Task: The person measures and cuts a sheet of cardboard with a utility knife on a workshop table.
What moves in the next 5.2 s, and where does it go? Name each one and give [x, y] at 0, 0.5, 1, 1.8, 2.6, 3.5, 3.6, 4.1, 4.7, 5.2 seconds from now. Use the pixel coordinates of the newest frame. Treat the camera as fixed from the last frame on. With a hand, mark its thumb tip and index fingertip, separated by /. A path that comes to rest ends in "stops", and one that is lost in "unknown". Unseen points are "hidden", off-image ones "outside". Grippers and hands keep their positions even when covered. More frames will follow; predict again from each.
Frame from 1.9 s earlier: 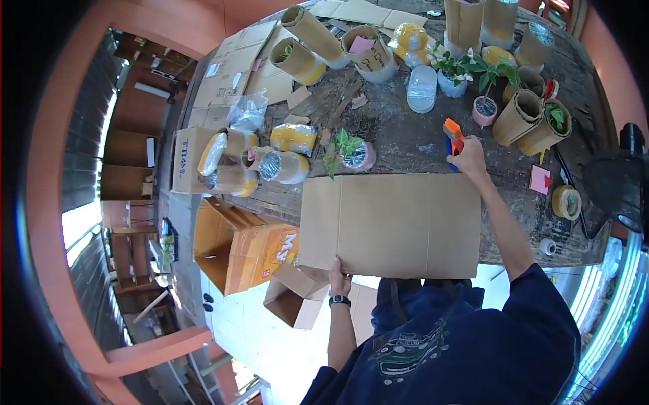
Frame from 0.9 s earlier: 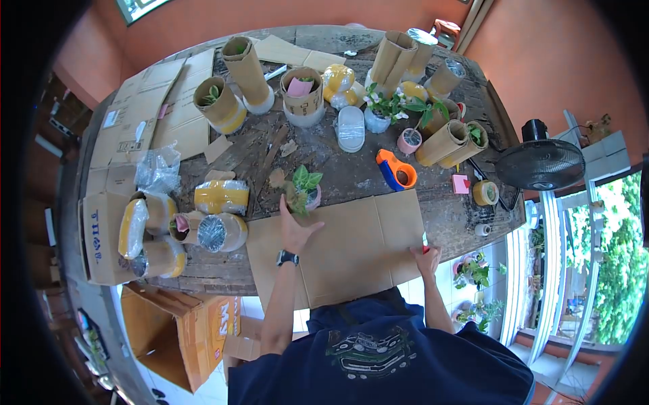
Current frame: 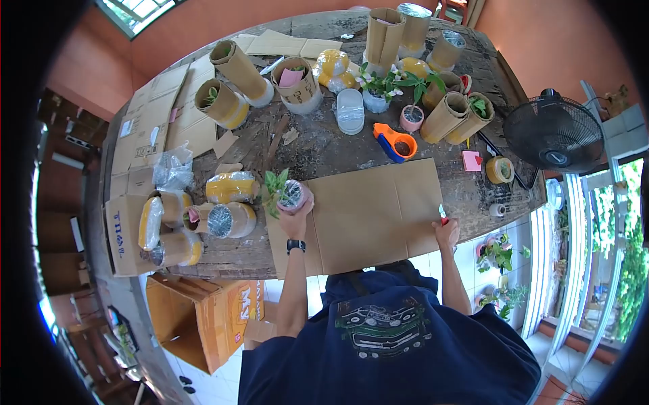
red utility knife: [444, 218] [459, 229] [466, 200] [459, 191] hidden [460, 200] stops
leafy plant in pink pot: [290, 194] [302, 167] [286, 255] [291, 258] [280, 144] stops
flowering plant in pale blue pot: [377, 95] [377, 95] [377, 95] [377, 95] [384, 92] [368, 130] [352, 177] [285, 260] [284, 261] [278, 264]
left hand: [311, 200]/[281, 195] [323, 173]/[295, 169] [305, 258]/[278, 261] [311, 261]/[280, 265] [278, 143]/[271, 141] [310, 250]/[291, 229] [311, 245]/[287, 214] [293, 272]/[271, 254] [292, 270]/[273, 260] [281, 271]/[273, 263]
right hand: [432, 225]/[445, 222] [453, 236]/[455, 233] [461, 210]/[465, 199] [456, 201]/[463, 186] [378, 106]/[392, 95] [357, 144]/[376, 125] [349, 193]/[373, 169] [286, 265]/[297, 252] [279, 264]/[292, 259] [305, 259]/[305, 250]

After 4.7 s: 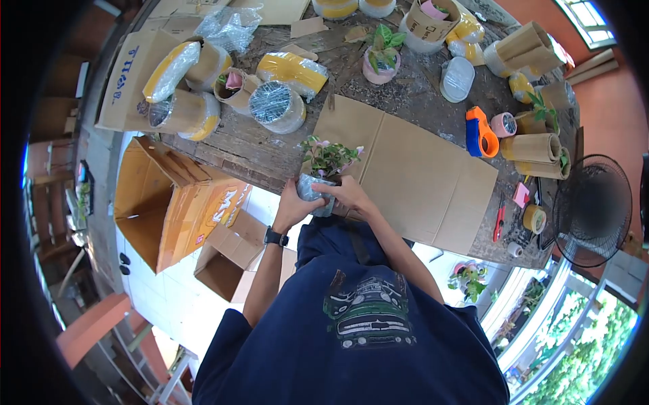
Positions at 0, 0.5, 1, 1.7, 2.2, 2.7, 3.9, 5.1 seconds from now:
red utility knife: [499, 223] [499, 223] [499, 223] [499, 223] [499, 223] [500, 216] [335, 129] [335, 132]
flowering plant in pale blue pot: [319, 186] [309, 186] [310, 188] [314, 186] [313, 184] [316, 182] [314, 180] [271, 163]
left hand: [326, 201]/[303, 178] [310, 196]/[298, 181] [312, 197]/[295, 174] [325, 197]/[294, 175] [323, 196]/[297, 176] [329, 198]/[302, 175] [326, 199]/[292, 177] [295, 164]/[266, 155]
right hand: [315, 188]/[324, 187] [340, 195]/[341, 184] [342, 195]/[343, 185] [341, 194]/[344, 184] [343, 196]/[346, 186] [494, 220]/[507, 220] [357, 140]/[334, 123] [361, 142]/[336, 127]

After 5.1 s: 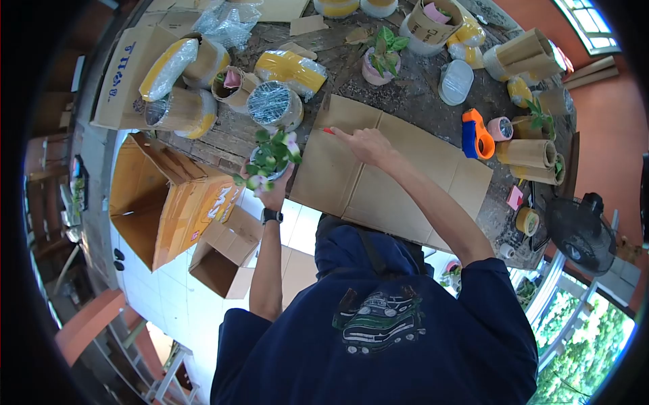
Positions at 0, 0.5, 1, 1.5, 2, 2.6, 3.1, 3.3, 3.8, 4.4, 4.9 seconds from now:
red utility knife: [333, 133] [339, 132] [373, 137] [357, 139] [349, 135] [348, 131] [352, 135] [354, 137] [377, 147] [405, 159] [425, 166]
left hand: [293, 165]/[263, 155] [313, 197]/[297, 190] [324, 148]/[328, 117] [324, 147]/[342, 113] [326, 146]/[340, 114] [322, 147]/[338, 113] [317, 148]/[334, 115] [317, 149]/[334, 115] [315, 149]/[333, 115] [359, 161]/[339, 115] [381, 176]/[378, 134]
right hand: [358, 143]/[334, 128] [358, 146]/[337, 130] [383, 148]/[365, 129] [358, 149]/[347, 135] [351, 147]/[340, 132] [349, 142]/[345, 131] [360, 148]/[348, 132] [366, 151]/[349, 131] [390, 159]/[375, 142] [421, 174]/[401, 155] [438, 182]/[420, 163]

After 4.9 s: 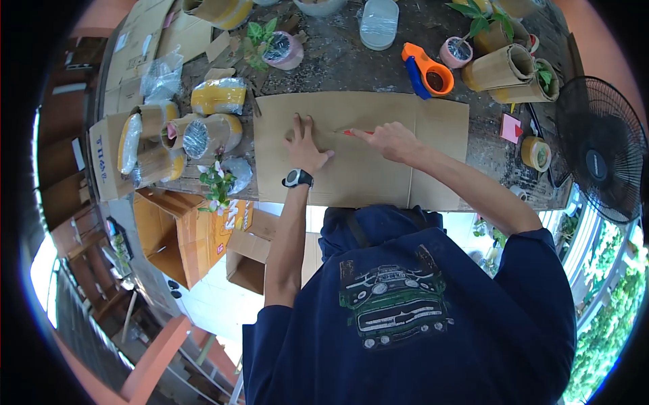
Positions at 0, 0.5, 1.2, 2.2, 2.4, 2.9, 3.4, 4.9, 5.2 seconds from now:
brown cardboard sheet: [361, 149] [361, 149] [361, 149] [361, 149] [361, 149] [360, 146] [368, 152] [380, 163] [372, 107]
red utility knife: [354, 133] [404, 136] [461, 143] [490, 150] [493, 152] [491, 186] [496, 150] [492, 185] [533, 187]
left hand: [329, 153]/[308, 116] [329, 155]/[308, 117] [328, 155]/[306, 117] [327, 154]/[306, 117] [329, 155]/[308, 115] [338, 134]/[338, 88] [372, 103]/[355, 99] [276, 149]/[279, 129] [195, 176]/[164, 121]
right hand: [382, 142]/[355, 129] [431, 147]/[406, 133] [486, 156]/[462, 139] [511, 165]/[491, 148] [512, 165]/[495, 147] [482, 195]/[484, 188] [487, 158]/[488, 157] [464, 201]/[485, 186] [495, 191]/[515, 183]

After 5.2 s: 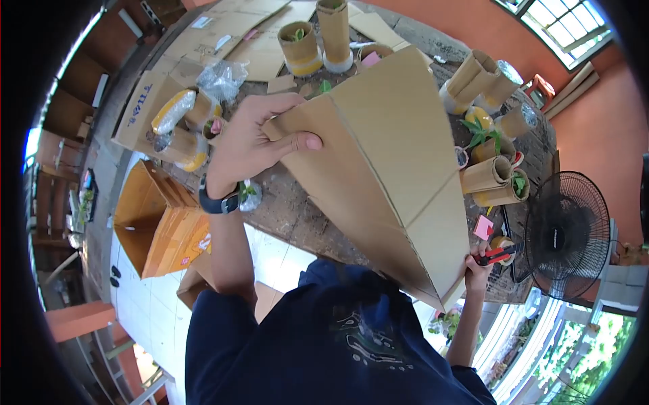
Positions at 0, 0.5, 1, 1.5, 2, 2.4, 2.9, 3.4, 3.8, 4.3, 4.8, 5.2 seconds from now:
brown cardboard sheet: [390, 177] [426, 147] [447, 146] [447, 163] [439, 163] [428, 165] [425, 170] [422, 174] [424, 175] [422, 174] [418, 174] [423, 169]
red utility knife: [495, 256] [502, 227] [526, 207] [547, 196] [544, 193] [542, 192] [544, 205] [543, 207] [545, 207] [556, 193] stops
left hand: [320, 145]/[320, 105] [431, 72]/[465, 32] [485, 95]/[514, 59] [509, 129]/[593, 121] [509, 129]/[580, 114] [506, 130]/[578, 115] [508, 136]/[581, 124] [506, 136]/[583, 128] [506, 140]/[584, 130] [502, 132]/[580, 119] [504, 140]/[576, 115] [498, 131]/[569, 103]
right hand: [464, 258]/[480, 254] [476, 215]/[486, 223] [484, 227]/[509, 191] [506, 230]/[572, 181] [515, 264]/[575, 188] [520, 260]/[562, 192] [519, 268]/[562, 206] [518, 266]/[563, 206] [522, 265]/[561, 208] [529, 279]/[574, 204] [534, 290]/[580, 198] [535, 290]/[576, 195]

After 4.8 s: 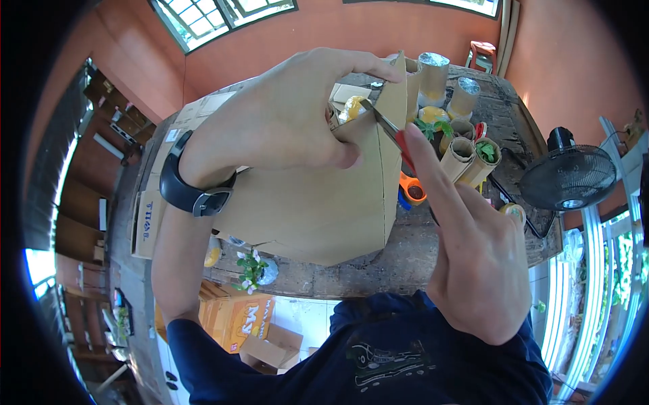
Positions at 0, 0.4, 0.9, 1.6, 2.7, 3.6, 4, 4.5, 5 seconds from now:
brown cardboard sheet: [330, 197] [335, 192] [335, 187] [344, 178] [343, 178] [341, 173] [345, 172] [346, 180] [343, 185]
red utility knife: [403, 144] [404, 148] [390, 155] [389, 174] [373, 186] [381, 181] [390, 187] [394, 196] [393, 203]
left hand: [342, 147]/[398, 79] [341, 143]/[392, 76] [335, 139]/[379, 73] [335, 133]/[371, 69] [340, 123]/[342, 107] [338, 117]/[352, 91] [348, 120]/[354, 93] [347, 119]/[352, 95] [354, 131]/[357, 109]
right hand: [462, 234]/[421, 139] [464, 233]/[418, 139] [450, 222]/[406, 150] [440, 233]/[398, 165] [403, 221]/[384, 184] [414, 222]/[394, 180] [409, 223]/[391, 177] [404, 225]/[389, 182] [405, 232]/[383, 189]

